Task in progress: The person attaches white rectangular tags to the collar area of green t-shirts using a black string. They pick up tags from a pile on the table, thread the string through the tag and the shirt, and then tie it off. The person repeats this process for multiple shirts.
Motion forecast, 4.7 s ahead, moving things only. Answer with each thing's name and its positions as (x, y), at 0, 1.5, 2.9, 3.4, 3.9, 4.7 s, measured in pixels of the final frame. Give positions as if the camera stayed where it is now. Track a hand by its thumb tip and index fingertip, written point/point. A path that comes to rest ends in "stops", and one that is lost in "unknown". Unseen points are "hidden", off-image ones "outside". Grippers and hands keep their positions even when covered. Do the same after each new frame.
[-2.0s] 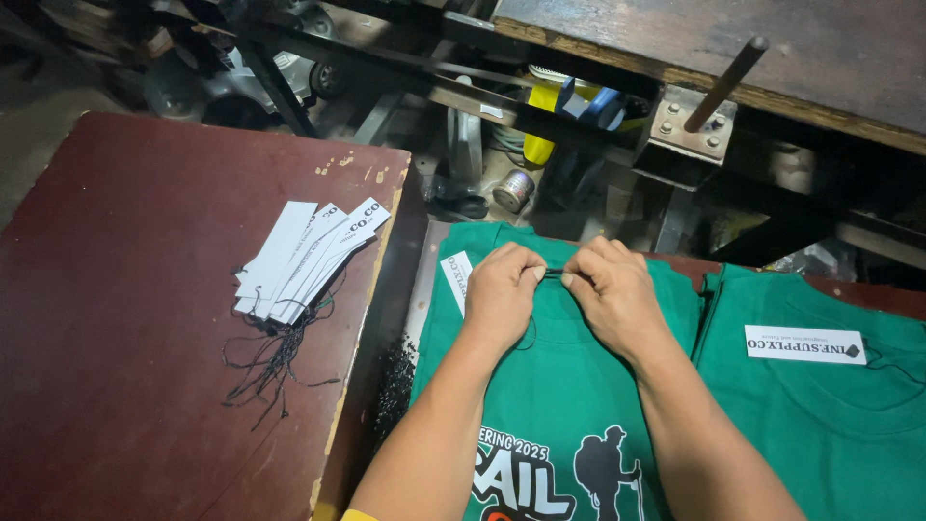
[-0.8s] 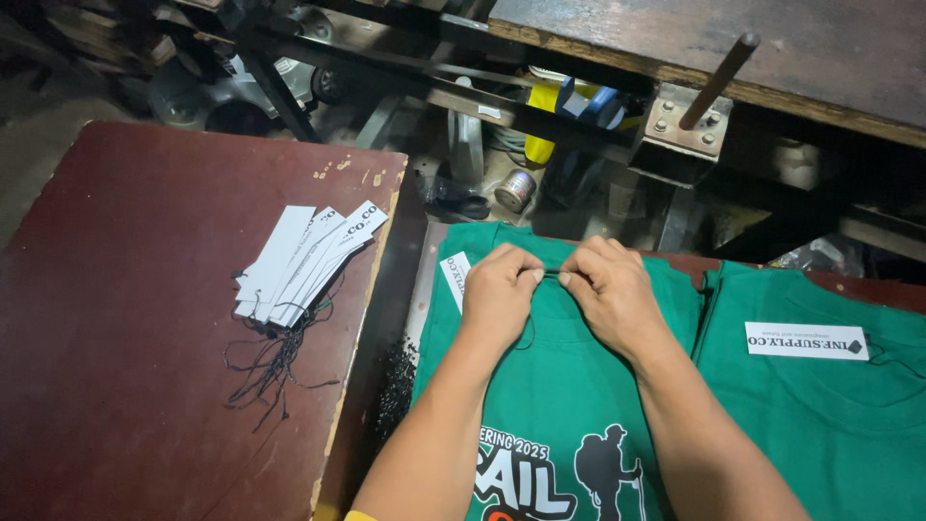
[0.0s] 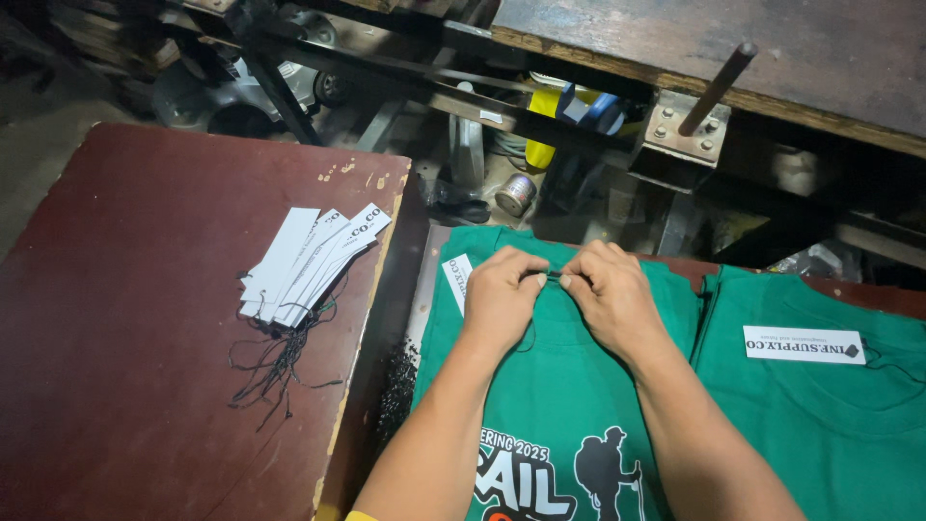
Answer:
green printed t-shirt: (557, 401) (557, 401) (558, 401) (562, 400) (547, 406) (547, 430)
white tag with black string: (459, 284) (462, 284) (460, 285) (461, 285) (468, 291) (497, 270)
left hand: (542, 275)/(548, 266) (547, 272)/(546, 275) (546, 272)/(543, 277) (548, 267)/(552, 256) (579, 274)/(572, 264) outside
right hand: (559, 277)/(570, 282) (559, 277)/(568, 281) (563, 269)/(574, 278) (593, 256)/(594, 267) (633, 233)/(627, 231) (759, 396)/(757, 392)

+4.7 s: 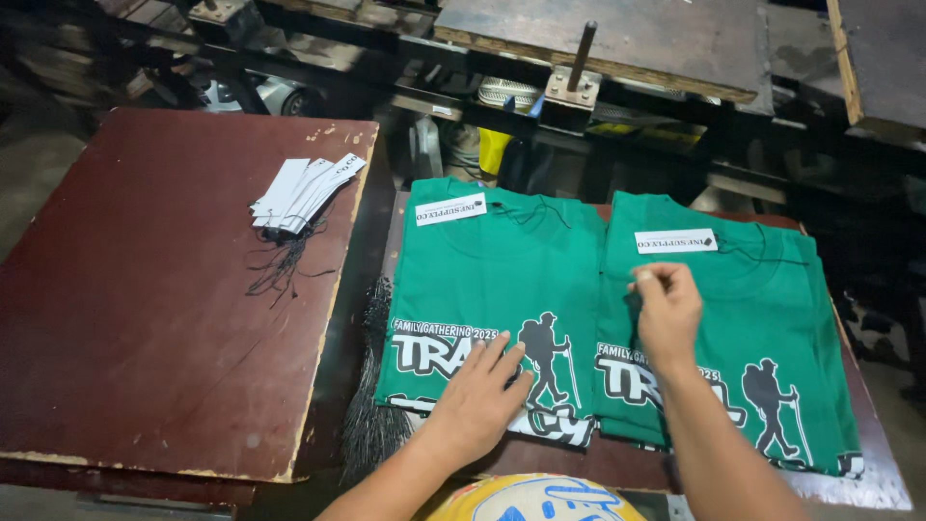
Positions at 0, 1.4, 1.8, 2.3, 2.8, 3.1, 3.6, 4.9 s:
green printed t-shirt: (495, 311) (491, 307) (493, 310) (500, 300) (730, 315) (721, 325) (726, 327) (639, 249)
left hand: (511, 392)/(524, 376) (515, 378)/(515, 377) (514, 411)/(506, 366) (416, 382)/(437, 364) (676, 398)/(675, 390) (681, 446)/(665, 403) (653, 267)/(650, 216) (735, 353)/(714, 287)
right hand: (645, 274)/(643, 272) (584, 234)/(589, 209) (561, 246)/(572, 214) (569, 237)/(580, 199) (793, 261)/(805, 216) (782, 277)/(792, 240) (788, 282)/(802, 244) (726, 306)/(762, 265)

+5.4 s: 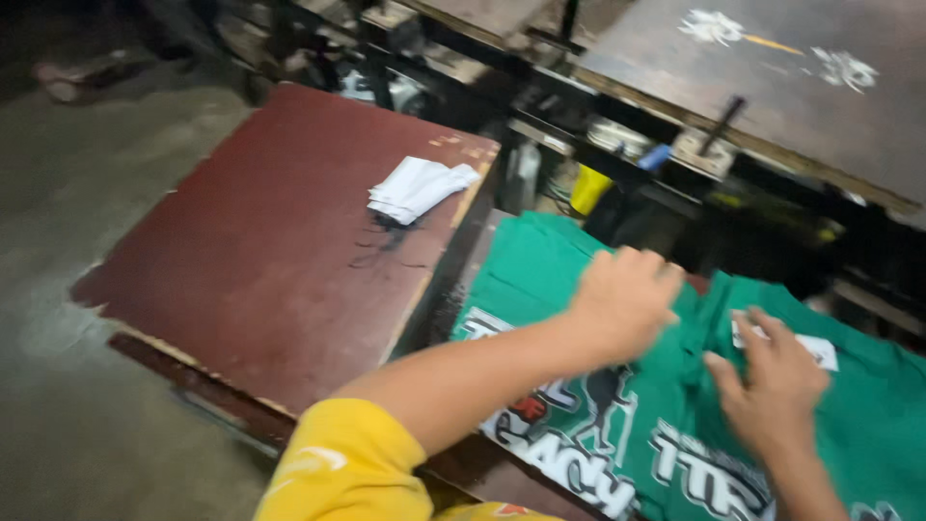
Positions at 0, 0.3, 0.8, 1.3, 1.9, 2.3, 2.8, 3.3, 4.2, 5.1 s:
white tag with black string: hidden hidden (461, 204) (461, 199) (469, 181) (483, 157) (497, 118) (548, 269) (514, 313) (530, 301)
left hand: (673, 321)/(668, 277) (496, 216)/(482, 202) (449, 211)/(441, 212) (451, 198)/(442, 208) (444, 163)/(452, 185) (420, 207)/(447, 204) (410, 231)/(415, 233) (557, 308)/(552, 303) (619, 347)/(626, 341) (669, 366)/(664, 364)
right hand: (711, 356)/(734, 316) (558, 275)/(556, 248) (513, 222)/(509, 205) (506, 219)/(501, 204) (445, 214)/(448, 213) (454, 191)/(457, 191) (469, 158)/(472, 154) (587, 283)/(598, 280) (641, 359)/(639, 363) (669, 358)/(677, 334)

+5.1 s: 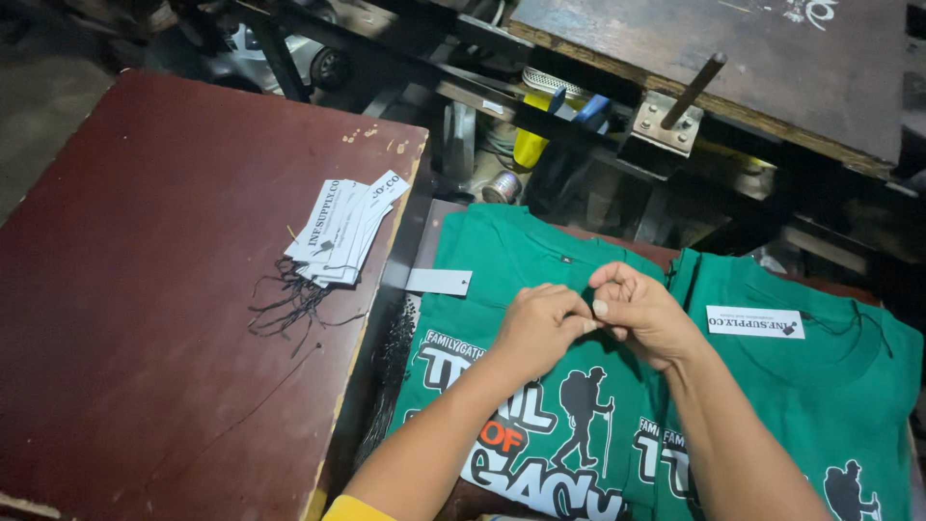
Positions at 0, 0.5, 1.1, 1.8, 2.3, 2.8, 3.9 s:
left hand: (593, 321)/(588, 320) (592, 308)/(589, 310) (546, 250)/(544, 253) (559, 258)/(557, 264) (552, 252)/(552, 259) (552, 244)/(554, 247) (552, 249)/(550, 253)
right hand: (591, 310)/(593, 280) (590, 301)/(589, 269) (564, 269)/(579, 269) (578, 252)/(583, 259) (572, 264)/(577, 262) (572, 254)/(576, 259) (577, 275)/(583, 260)

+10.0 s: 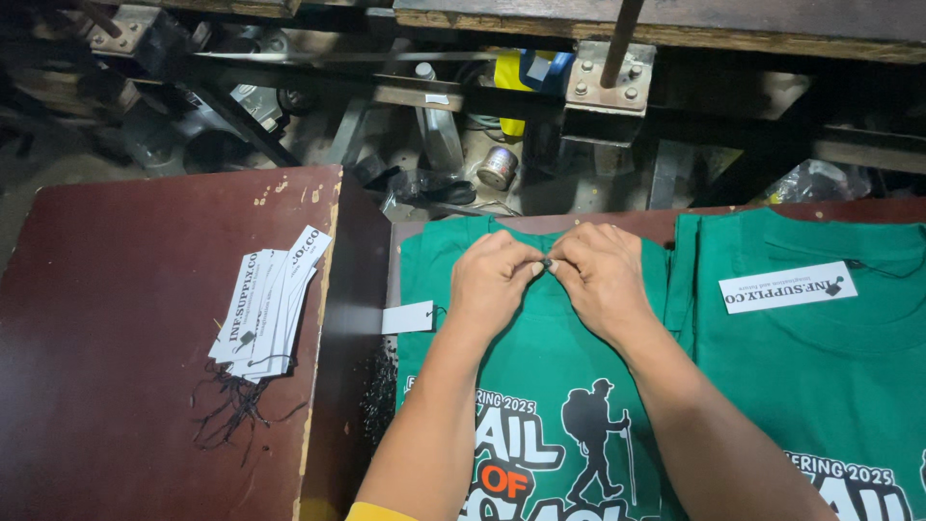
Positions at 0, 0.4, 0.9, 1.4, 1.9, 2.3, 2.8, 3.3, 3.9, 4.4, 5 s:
left hand: (538, 264)/(541, 259) (532, 268)/(540, 252) (531, 262)/(533, 260) (536, 259)/(536, 259) (524, 263)/(525, 257) (534, 256)/(533, 259) (528, 257)/(532, 251) (534, 254)/(535, 257) (537, 258)/(537, 260) (525, 251)/(529, 239) (536, 259)/(535, 262)

